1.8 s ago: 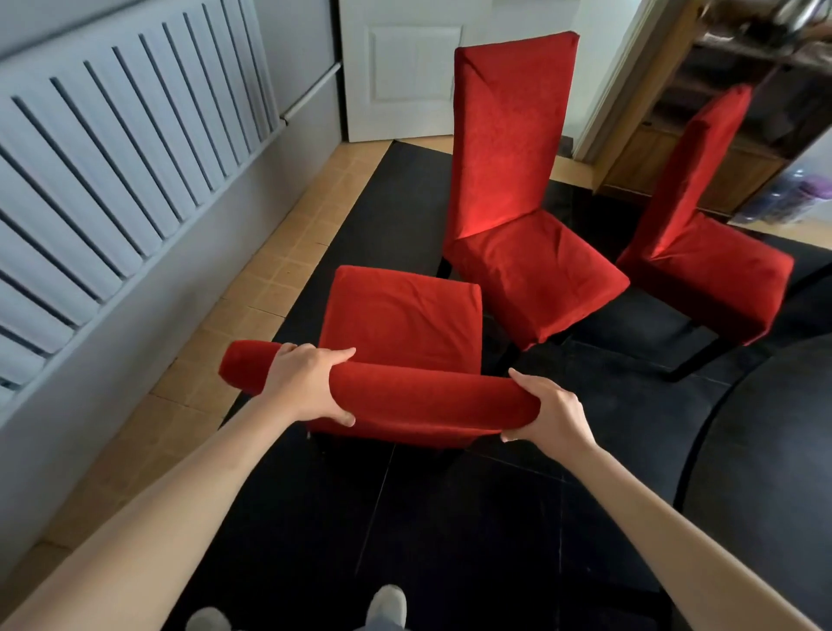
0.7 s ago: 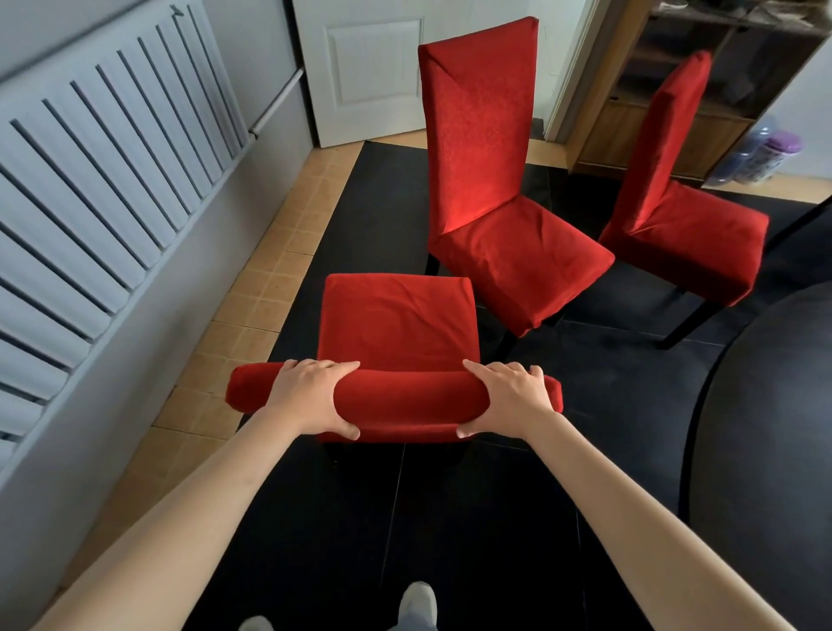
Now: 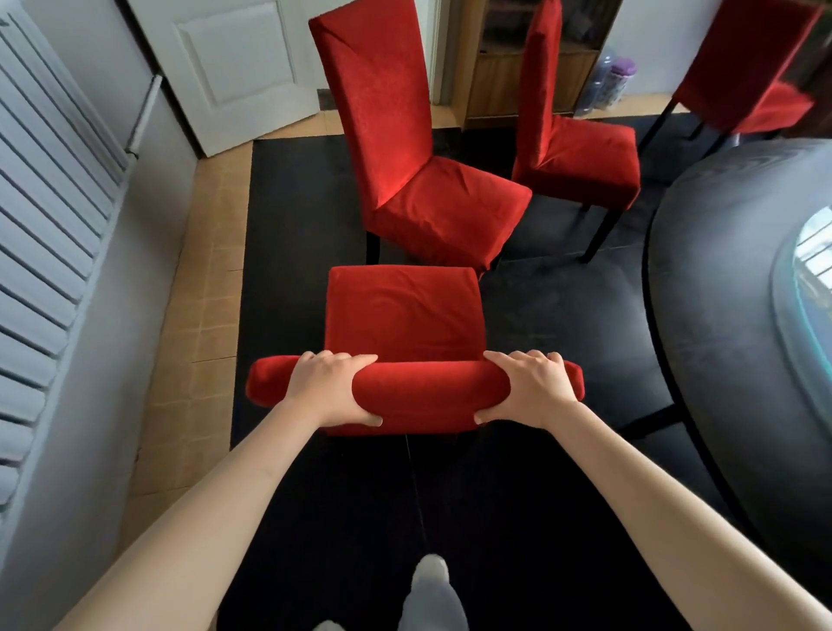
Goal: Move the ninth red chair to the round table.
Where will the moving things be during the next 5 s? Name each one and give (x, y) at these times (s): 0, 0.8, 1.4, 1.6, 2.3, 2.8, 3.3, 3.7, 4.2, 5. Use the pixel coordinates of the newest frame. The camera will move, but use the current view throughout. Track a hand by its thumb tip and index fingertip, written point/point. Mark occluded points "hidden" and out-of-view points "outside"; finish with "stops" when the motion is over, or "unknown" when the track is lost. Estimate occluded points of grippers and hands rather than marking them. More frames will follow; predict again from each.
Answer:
red covered dining chair: (410, 355) (417, 392) (416, 424) (411, 438) (393, 468) (371, 465) (357, 474) (386, 463) (437, 460) (485, 451)
left hand: (387, 417)/(376, 351) (323, 462)/(352, 389) (272, 478)/(330, 411) (247, 480)/(313, 418) (200, 470)/(284, 431) (169, 430)/(257, 409) (154, 411)/(246, 408) (209, 390)/(294, 386) (283, 397)/(365, 388) (360, 393)/(435, 372)
right hand: (468, 418)/(484, 352) (405, 504)/(464, 437) (332, 556)/(421, 508) (293, 572)/(392, 536) (210, 582)/(317, 581) (161, 537)/(257, 557) (133, 515)/(217, 556) (186, 484)/(267, 520) (277, 490)/(359, 521) (365, 481)/(444, 508)

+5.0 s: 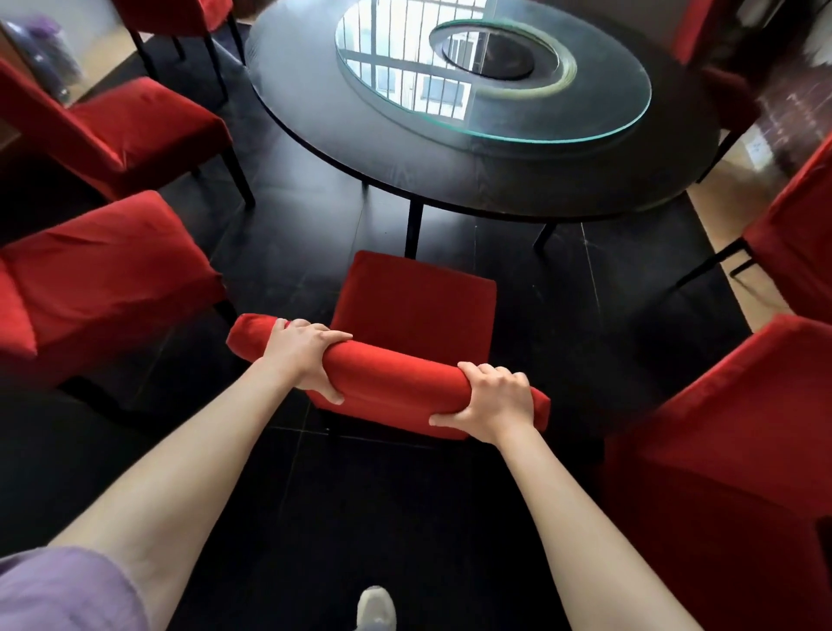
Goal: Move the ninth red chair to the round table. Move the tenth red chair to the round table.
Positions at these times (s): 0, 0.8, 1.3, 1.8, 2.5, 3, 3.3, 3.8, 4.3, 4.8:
red covered dining chair: (403, 349) outside stops
red covered dining chair: (91, 289) (91, 289) (91, 289) (91, 289) (91, 289) (91, 289) (91, 289) (91, 289) (48, 275) (74, 283)
left hand: (344, 403)/(352, 332) outside outside outside outside outside outside outside outside outside
right hand: (427, 417)/(460, 367) (83, 374)/(104, 295) outside outside outside outside outside outside outside outside

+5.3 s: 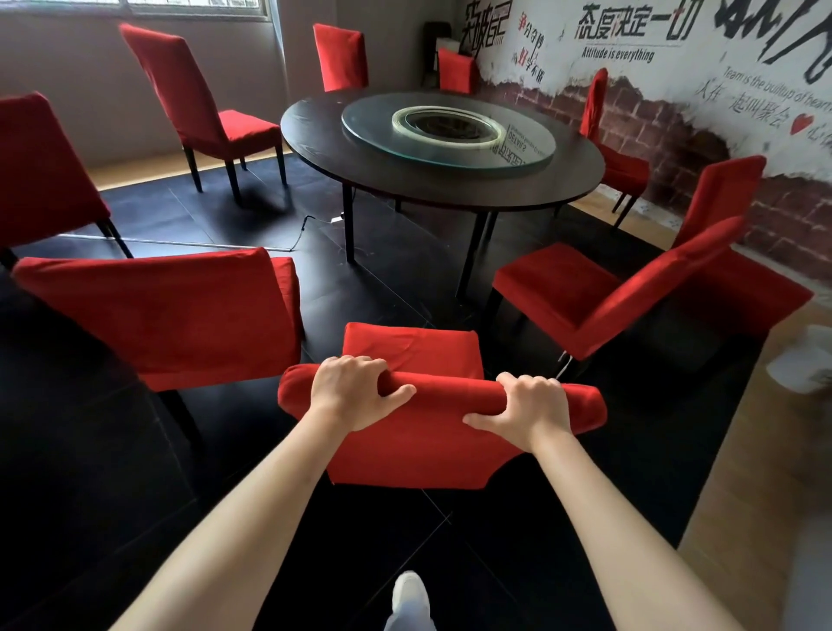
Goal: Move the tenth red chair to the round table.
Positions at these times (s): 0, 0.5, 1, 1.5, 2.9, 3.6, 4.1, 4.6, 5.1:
red covered dining chair: (422, 411) (419, 404) (434, 400) (433, 408) (442, 379) (446, 381) (444, 373) (431, 358) (434, 336)
left hand: (413, 384)/(384, 372) (405, 368)/(381, 354) (437, 376)/(409, 349) (415, 424)/(406, 362) (432, 350)/(420, 310) (445, 359)/(432, 320) (446, 337)/(432, 299) (418, 321)/(404, 286) (426, 292)/(408, 267)
right hand: (463, 416)/(505, 392) (456, 404)/(501, 385) (480, 393)/(516, 368) (476, 436)/(511, 396) (485, 366)/(521, 345) (523, 380)/(539, 349) (500, 350)/(529, 323) (465, 337)/(503, 325) (470, 295)/(502, 288)

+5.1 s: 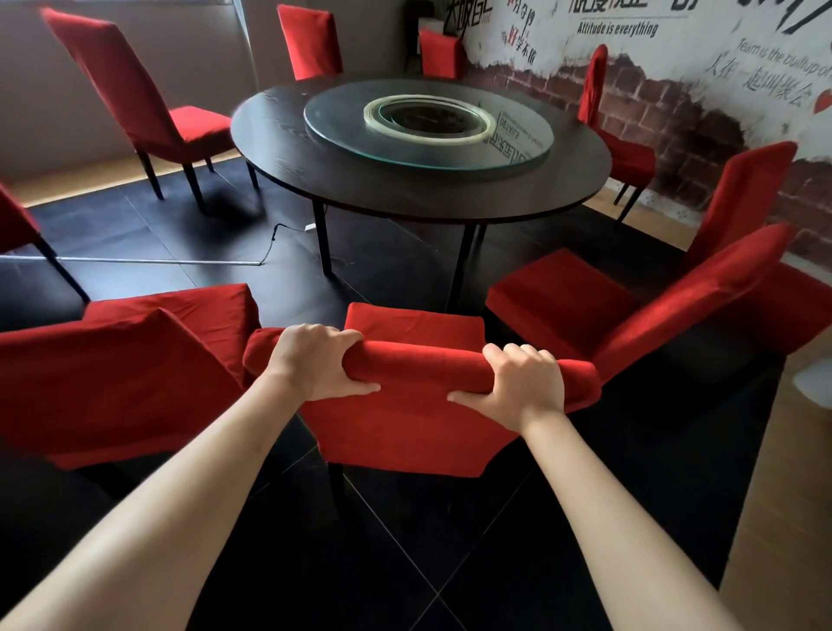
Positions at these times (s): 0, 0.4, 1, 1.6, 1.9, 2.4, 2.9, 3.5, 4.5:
red covered dining chair: (413, 388) (405, 363) (404, 357) (427, 360) stops
red covered dining chair: (117, 377) (117, 377) (117, 377) (117, 377) (117, 377) (117, 377) (117, 377) (116, 363) (85, 337)
left hand: (382, 385)/(360, 338) (389, 331)/(363, 297) (388, 321)/(367, 283) (251, 335)/(214, 259) (3, 402)/outside outside outside outside outside
right hand: (445, 392)/(493, 368) (445, 334)/(485, 316) (443, 321)/(479, 303) (362, 334)/(381, 264) (154, 374)/(183, 281) outside (15, 377)/(55, 308) (42, 363)/(112, 318) outside/(63, 307)

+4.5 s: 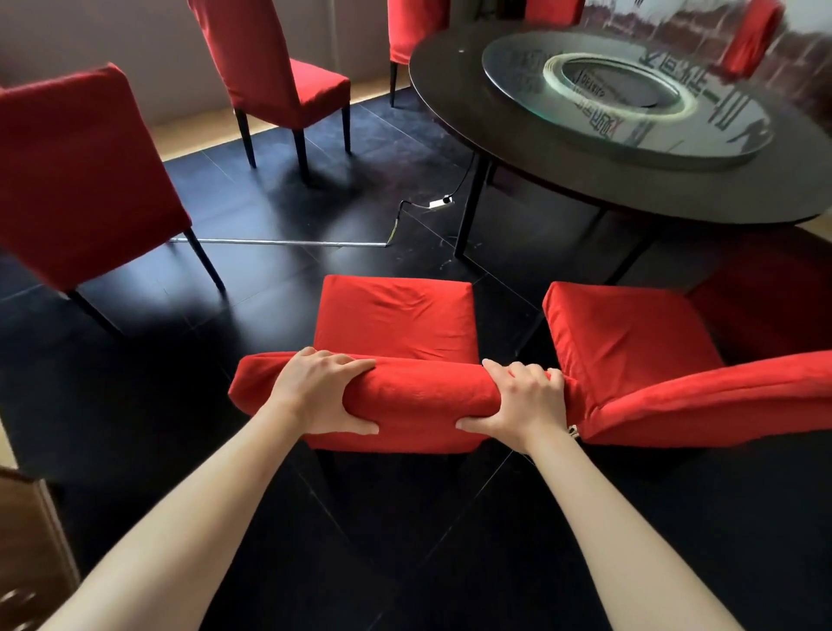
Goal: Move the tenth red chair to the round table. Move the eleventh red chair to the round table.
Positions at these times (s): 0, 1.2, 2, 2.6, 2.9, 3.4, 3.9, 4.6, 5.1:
red covered dining chair: (400, 371) (389, 276) (376, 265) (396, 235) (182, 146) stops
red covered dining chair: (85, 176) (85, 176) (85, 176) (85, 176) (85, 176) (85, 176) (85, 176) (33, 142) (32, 142)
left hand: (383, 430)/(377, 355) (346, 277)/(354, 242) (321, 265)/(351, 236) (351, 239)/(376, 210) (307, 201)/(323, 155) (38, 95)/(11, 33) outside outside outside
right hand: (453, 421)/(487, 363) (398, 281)/(450, 275) (370, 282)/(434, 287) (396, 250)/(453, 252) (373, 210)/(419, 201) (131, 98)/(159, 61) outside (46, 110)/(51, 95) (33, 105)/(58, 96)

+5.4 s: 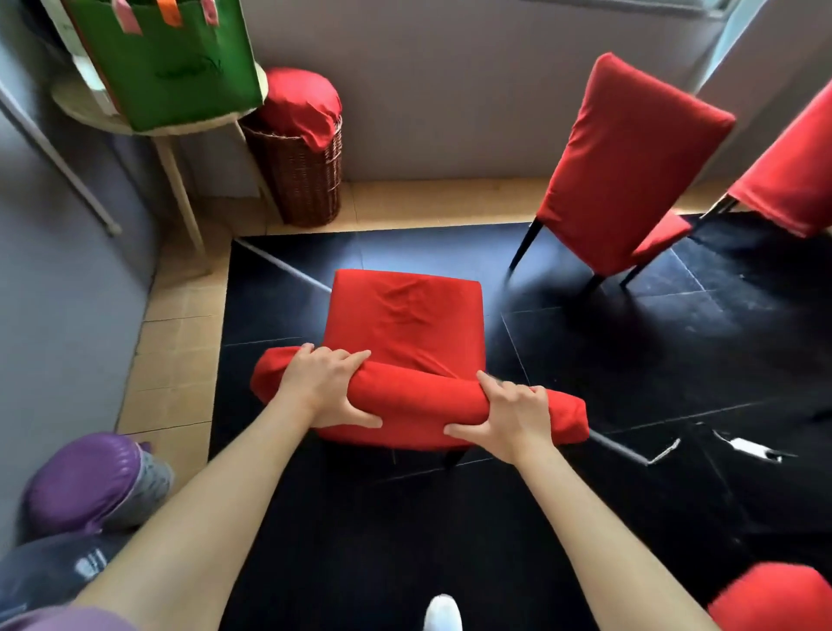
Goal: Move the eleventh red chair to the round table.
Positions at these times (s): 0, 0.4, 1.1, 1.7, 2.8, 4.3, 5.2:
red covered dining chair: (410, 368) (422, 395) (416, 366) (417, 369) (430, 401) (457, 409) (452, 415)
left hand: (386, 422)/(368, 346) (354, 463)/(362, 379) (332, 374)/(350, 315) (327, 378)/(344, 321) (302, 370)/(352, 333) (345, 364)/(395, 334) (329, 398)/(379, 354)
right hand: (444, 427)/(480, 368) (414, 490)/(479, 435) (377, 403)/(443, 388) (374, 405)/(444, 388) (336, 432)/(397, 463) (384, 423)/(447, 468) (371, 455)/(453, 480)

